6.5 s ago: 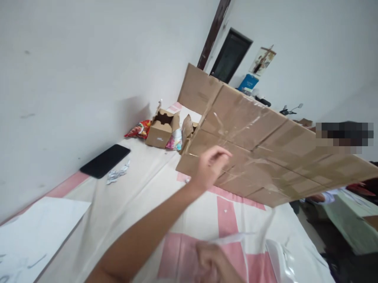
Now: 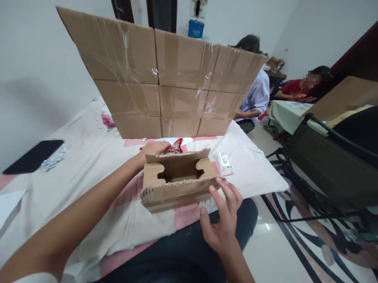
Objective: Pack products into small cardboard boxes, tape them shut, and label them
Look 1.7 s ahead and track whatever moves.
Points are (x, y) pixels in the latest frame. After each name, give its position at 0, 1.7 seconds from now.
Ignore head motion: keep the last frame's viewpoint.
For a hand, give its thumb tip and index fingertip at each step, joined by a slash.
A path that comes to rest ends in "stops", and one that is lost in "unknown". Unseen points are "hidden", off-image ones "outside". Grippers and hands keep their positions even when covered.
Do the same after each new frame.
small brown cardboard box: (178, 181) (176, 199)
right hand: (208, 207)/(209, 191) (205, 232)/(201, 236)

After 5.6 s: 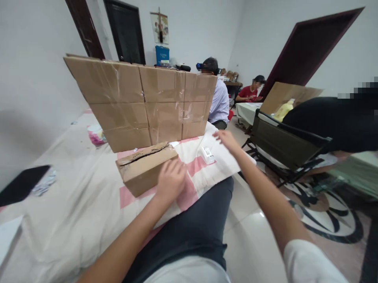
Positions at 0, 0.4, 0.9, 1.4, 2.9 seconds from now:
left hand: (183, 172)/(186, 167) (212, 159)/(211, 148) (209, 154)/(208, 147) (207, 153)/(205, 145) (209, 156)/(205, 146)
right hand: (215, 134)/(214, 135) (216, 151)/(217, 148) (207, 155)/(209, 150) (206, 155)/(208, 154) (209, 153)/(210, 153)

